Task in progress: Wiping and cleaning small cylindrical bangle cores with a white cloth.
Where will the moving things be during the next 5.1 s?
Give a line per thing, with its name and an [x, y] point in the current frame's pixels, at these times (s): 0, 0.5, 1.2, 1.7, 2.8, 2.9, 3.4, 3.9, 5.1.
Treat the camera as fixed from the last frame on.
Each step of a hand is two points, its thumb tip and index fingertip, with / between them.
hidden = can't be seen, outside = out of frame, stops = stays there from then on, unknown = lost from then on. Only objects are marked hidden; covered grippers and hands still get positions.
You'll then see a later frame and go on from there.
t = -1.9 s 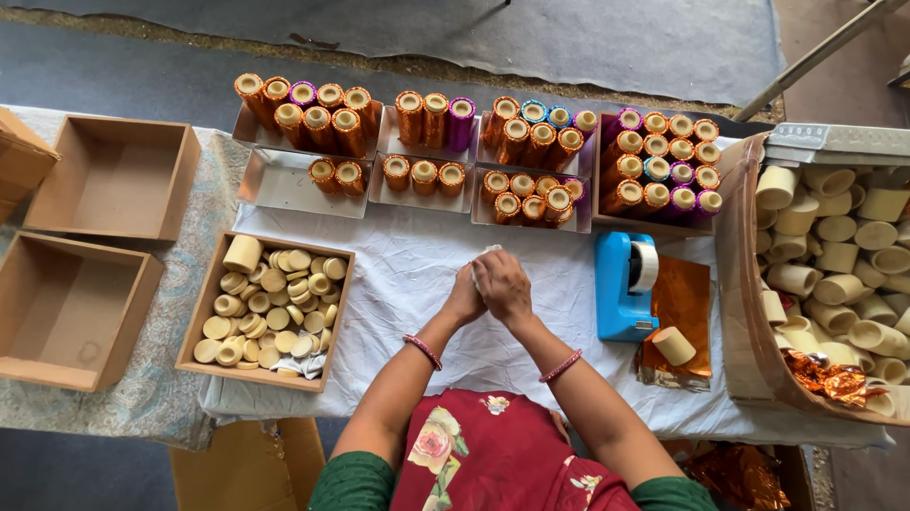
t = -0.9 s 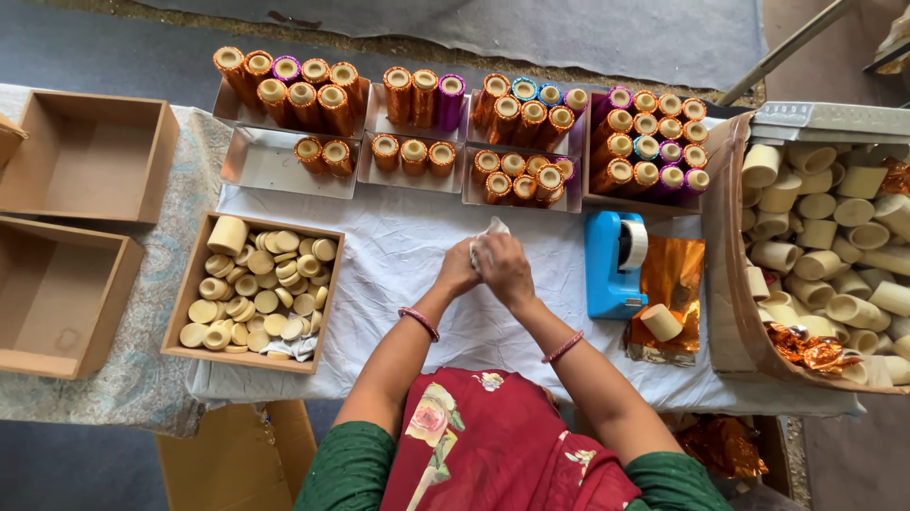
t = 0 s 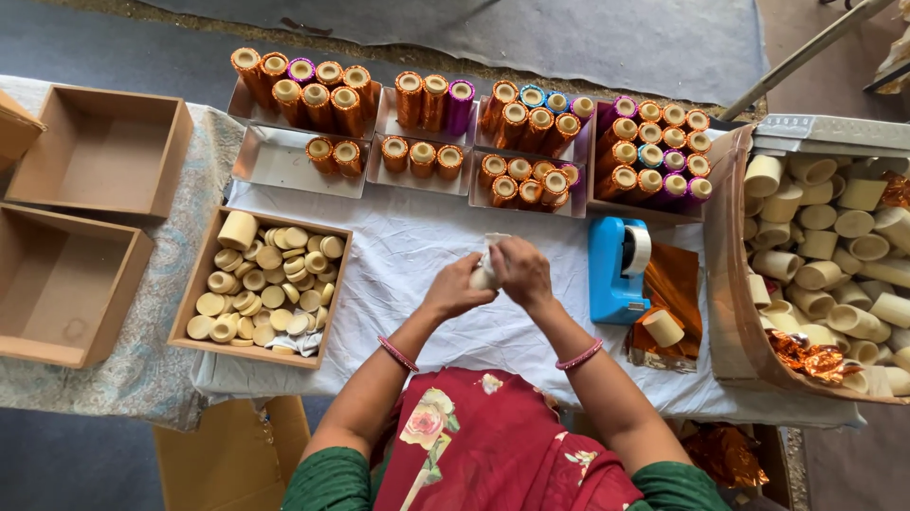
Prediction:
cream cylindrical core: [479, 278] [468, 261] [472, 284] [488, 262] [484, 255] [471, 259] [470, 261] [457, 265] [462, 245]
white wiping cloth: [491, 257] [492, 288] [495, 256] [523, 247] [521, 254] [503, 258] [493, 236] [478, 258] [499, 241]
left hand: [493, 292]/[486, 262] [481, 245]/[467, 220] [488, 275]/[486, 247] [495, 274]/[478, 254] [457, 236]/[455, 244] [439, 233]/[449, 247] [439, 232]/[449, 247] [442, 235]/[448, 257] [446, 221]/[439, 228]
right hand: [493, 249]/[498, 249] [484, 256]/[473, 278] [483, 255]/[486, 246] [506, 234]/[512, 236] [508, 246]/[510, 245] [486, 273]/[494, 267] [503, 257]/[493, 235] [486, 284]/[477, 278] [488, 263]/[489, 246]

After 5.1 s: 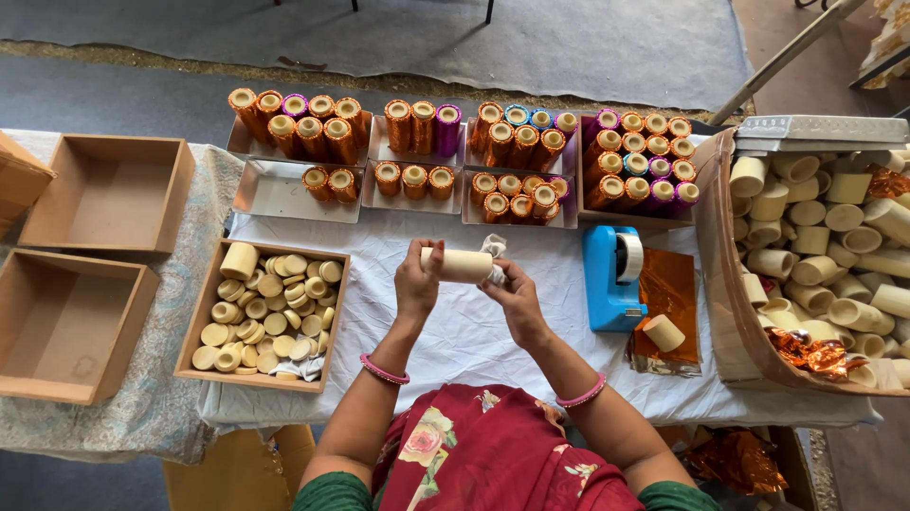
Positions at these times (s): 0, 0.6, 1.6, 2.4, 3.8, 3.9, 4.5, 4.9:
cream cylindrical core: [458, 265] [468, 280] [470, 277] [470, 270] [455, 280] stops
white wiping cloth: [493, 260] [498, 274] [504, 289] [462, 267] [472, 271] [464, 279] [468, 273] [470, 269]
left hand: [440, 243]/[435, 250] [442, 251]/[444, 262] [460, 262]/[450, 252] [435, 243]/[438, 259] [466, 294]/[459, 271] stops
right hand: [484, 281]/[484, 265] [494, 285]/[483, 264] [494, 274]/[487, 266] [449, 305]/[449, 272] [464, 299]/[466, 274] [460, 308]/[458, 283] [455, 304]/[461, 277] [455, 299]/[464, 272]

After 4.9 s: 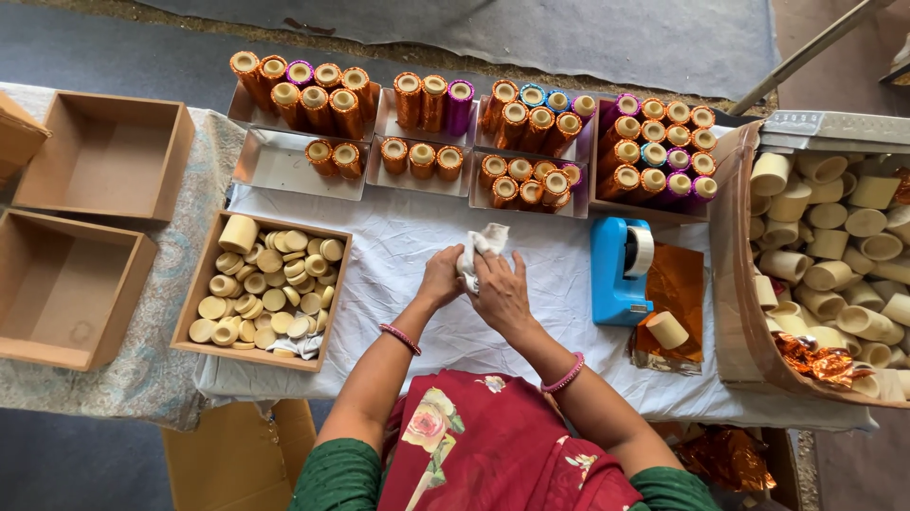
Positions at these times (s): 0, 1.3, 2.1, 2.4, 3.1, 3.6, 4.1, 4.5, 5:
right hand: [462, 283]/[473, 256] [468, 293]/[477, 263] [483, 293]/[479, 265] [485, 286]/[483, 267] [472, 296]/[477, 273] [476, 300]/[480, 277] [481, 298]/[483, 277] [480, 294]/[483, 268] [475, 292]/[478, 267]

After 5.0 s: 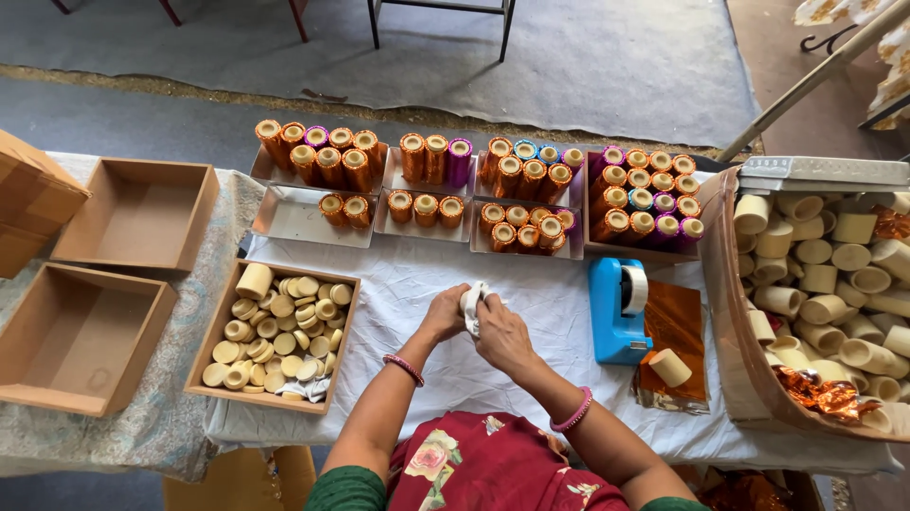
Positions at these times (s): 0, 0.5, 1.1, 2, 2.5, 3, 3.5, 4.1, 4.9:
left hand: [478, 316]/[472, 298] [470, 294]/[472, 296] [472, 322]/[477, 294] stops
right hand: [475, 332]/[478, 308] [467, 331]/[457, 320] [494, 309]/[482, 295] [495, 314]/[483, 294] [489, 314]/[475, 298] [492, 323]/[478, 312] [487, 325]/[473, 314] [492, 316]/[481, 307] [493, 312]/[480, 302]

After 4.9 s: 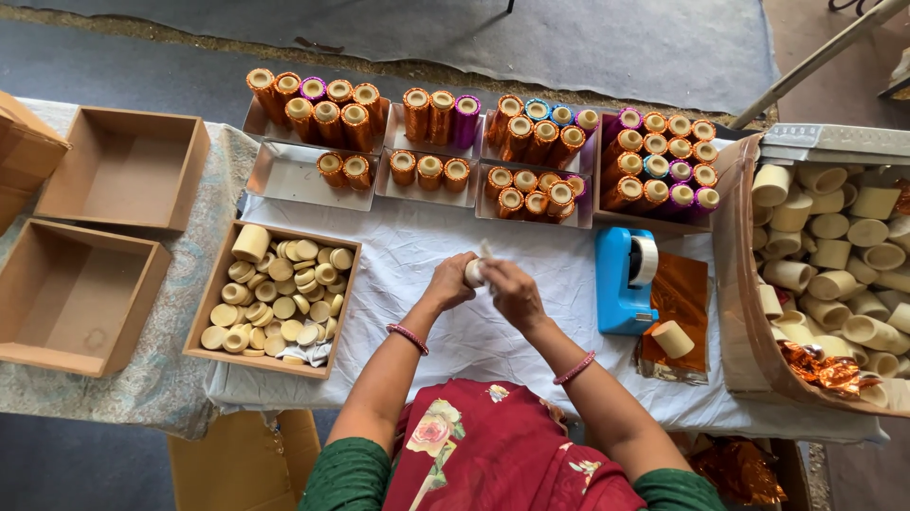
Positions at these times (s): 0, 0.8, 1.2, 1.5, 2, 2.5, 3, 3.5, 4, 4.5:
white wiping cloth: [488, 265] [489, 267] [479, 272] [479, 271] [482, 269] [495, 278] [490, 271] [497, 281] [491, 277] [470, 283]
right hand: [495, 278]/[483, 268] [497, 277]/[487, 266] [491, 293]/[478, 283] [489, 287]/[476, 279] [491, 287]/[476, 274] [505, 283]/[494, 266] [499, 279]/[490, 262] [498, 288]/[491, 273] [499, 283]/[486, 267] [481, 304]/[466, 295]

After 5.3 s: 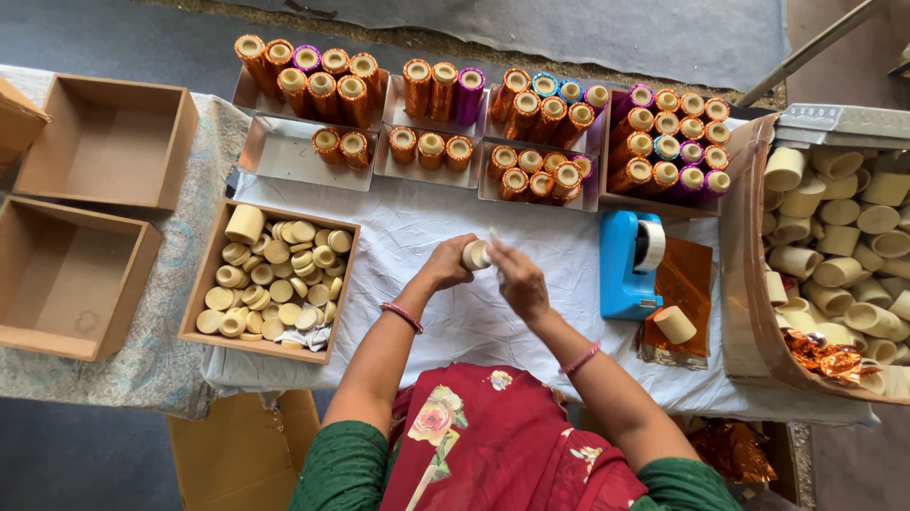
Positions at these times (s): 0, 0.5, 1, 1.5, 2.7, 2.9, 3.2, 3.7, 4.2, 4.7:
white wiping cloth: [492, 253] [480, 264] [485, 255] [488, 247] [496, 271] [484, 248] [484, 264] [484, 268] [476, 253] [480, 277]
right hand: [501, 264]/[490, 247] [488, 285]/[471, 271] [475, 250]/[482, 232] [461, 296]/[465, 255] [494, 232]/[487, 235] [466, 269]/[469, 245] [483, 238]/[485, 236] [489, 236]/[495, 234] [467, 265]/[479, 231] [490, 248]/[489, 249]

